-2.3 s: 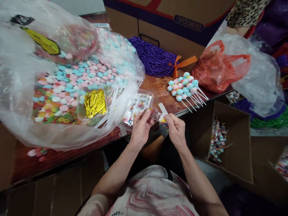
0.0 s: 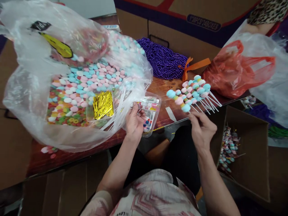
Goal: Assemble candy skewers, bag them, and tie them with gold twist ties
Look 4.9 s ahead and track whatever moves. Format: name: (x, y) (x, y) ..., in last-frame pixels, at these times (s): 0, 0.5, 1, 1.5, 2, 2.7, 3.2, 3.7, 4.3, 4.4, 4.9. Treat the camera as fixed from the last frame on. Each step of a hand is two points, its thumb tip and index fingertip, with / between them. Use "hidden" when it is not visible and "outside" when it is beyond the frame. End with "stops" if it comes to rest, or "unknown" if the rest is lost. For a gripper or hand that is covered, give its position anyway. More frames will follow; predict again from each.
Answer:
clear printed candy wrapper: (146, 109) (146, 109) (146, 113) (145, 113) (144, 113) (144, 112) (150, 113) (152, 111) (142, 107) (139, 107) (93, 107)
pastel candy skewer: (180, 101) (172, 120) (165, 123) (160, 124) (159, 125) (159, 123) (156, 123) (153, 117) (140, 111) (136, 110) (80, 113)
left hand: (138, 99)/(137, 104) (140, 101)/(139, 106) (145, 104)/(142, 109) (141, 105)/(141, 108) (139, 105)/(140, 108) (144, 107)/(143, 110) (156, 111)/(154, 113) (159, 114)/(159, 116) (152, 116)/(154, 114) (150, 116)/(153, 116) (103, 118)/(111, 114)
right hand: (190, 114)/(188, 115) (187, 131)/(184, 131) (179, 131)/(177, 132) (175, 133)/(171, 134) (173, 135)/(171, 139) (172, 134)/(170, 137) (167, 133)/(164, 137) (161, 126)/(161, 134) (153, 128)/(154, 136) (152, 127)/(153, 135) (114, 121)/(120, 132)

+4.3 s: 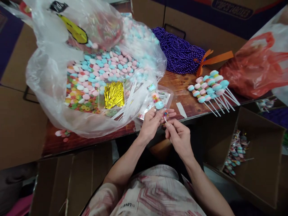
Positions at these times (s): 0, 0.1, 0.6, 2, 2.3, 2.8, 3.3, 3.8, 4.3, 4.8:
clear printed candy wrapper: (156, 100) (154, 99) (109, 95) (148, 95) (156, 97) (165, 103) (161, 97) (187, 108) (209, 136) (219, 125)
pastel candy skewer: (157, 101) (155, 101) (114, 99) (146, 98) (155, 99) (164, 105) (161, 99) (186, 111) (209, 136) (218, 126)
gold twist tie: hidden hidden hidden (137, 109) (143, 107) (158, 118) (161, 116) (182, 124) (199, 131) (213, 138)
left hand: (167, 109)/(167, 108) (166, 109)/(167, 109) (119, 106)/(126, 103) (145, 110)/(140, 109) (148, 107)/(148, 112) (158, 113)/(158, 116) (162, 111)/(158, 114) (177, 113)/(182, 121) (206, 127)/(209, 145) (220, 140)/(217, 142)
right hand: (166, 122)/(165, 130) (164, 120)/(165, 129) (128, 111)/(133, 123) (141, 108)/(146, 111) (151, 111)/(154, 115) (160, 115)/(162, 117) (164, 118)/(159, 116) (187, 121)/(183, 123) (210, 138)/(208, 138) (217, 146)/(212, 142)

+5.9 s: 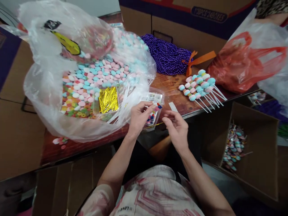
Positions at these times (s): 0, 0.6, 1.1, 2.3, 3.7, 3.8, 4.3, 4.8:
clear printed candy wrapper: (154, 106) (170, 117) (169, 118) (159, 104) (144, 106) (143, 106) (150, 107) (140, 104)
pastel candy skewer: (188, 93) (188, 93) (188, 93) (188, 93) (162, 113) (160, 114) (152, 109) (142, 105)
left hand: (155, 105)/(154, 106) (167, 110)/(165, 110) (166, 109)/(165, 116) (148, 96)/(146, 101) unknown
right hand: (164, 117)/(165, 115) (174, 120)/(173, 124) (177, 114)/(174, 123) (197, 101)/(197, 100) (175, 121)/(173, 123) (172, 121)/(170, 123) (162, 118)/(159, 121) (157, 124)/(157, 129)

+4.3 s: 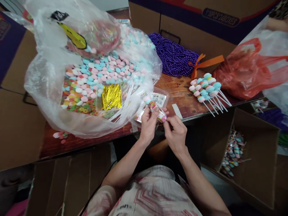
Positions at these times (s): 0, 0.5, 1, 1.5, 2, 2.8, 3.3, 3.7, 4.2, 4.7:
clear printed candy wrapper: (154, 108) (145, 104) (132, 102) (67, 106) (66, 103) (79, 98) (118, 97) (137, 102) (156, 108) (150, 102)
pastel candy skewer: (156, 110) (145, 105) (131, 104) (64, 110) (62, 108) (76, 103) (114, 101) (133, 105) (152, 110) (147, 105)
gold twist tie: hidden hidden hidden hidden hidden (106, 90) (114, 114) (125, 111) (146, 122) (150, 123)
left hand: (158, 106)/(158, 107) (151, 106)/(154, 106) (143, 110)/(148, 109) (86, 116)/(92, 112) (79, 115)/(82, 119) (85, 110)/(85, 113) (118, 114)/(116, 113) (130, 112)/(131, 116) (145, 119)/(148, 120) (149, 116)/(147, 119)
right hand: (166, 120)/(162, 122) (160, 125)/(159, 131) (150, 120)/(149, 124) (110, 113)/(112, 116) (109, 99)/(111, 99) (109, 93)/(108, 93) (118, 111)/(124, 114) (136, 116)/(139, 118) (150, 119)/(149, 117) (154, 121)/(146, 119)

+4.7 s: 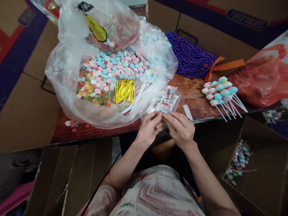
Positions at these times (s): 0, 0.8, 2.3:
clear printed candy wrapper: (167, 100) (196, 113) hidden
pastel candy skewer: (166, 103) (196, 115) hidden
gold twist tie: (165, 121) (198, 128) hidden
left hand: (167, 114)/(162, 117) (203, 125)/(196, 137) (162, 101)/(161, 109)
right hand: (169, 119)/(162, 117) (202, 134)/(199, 132) (167, 105)/(168, 108)

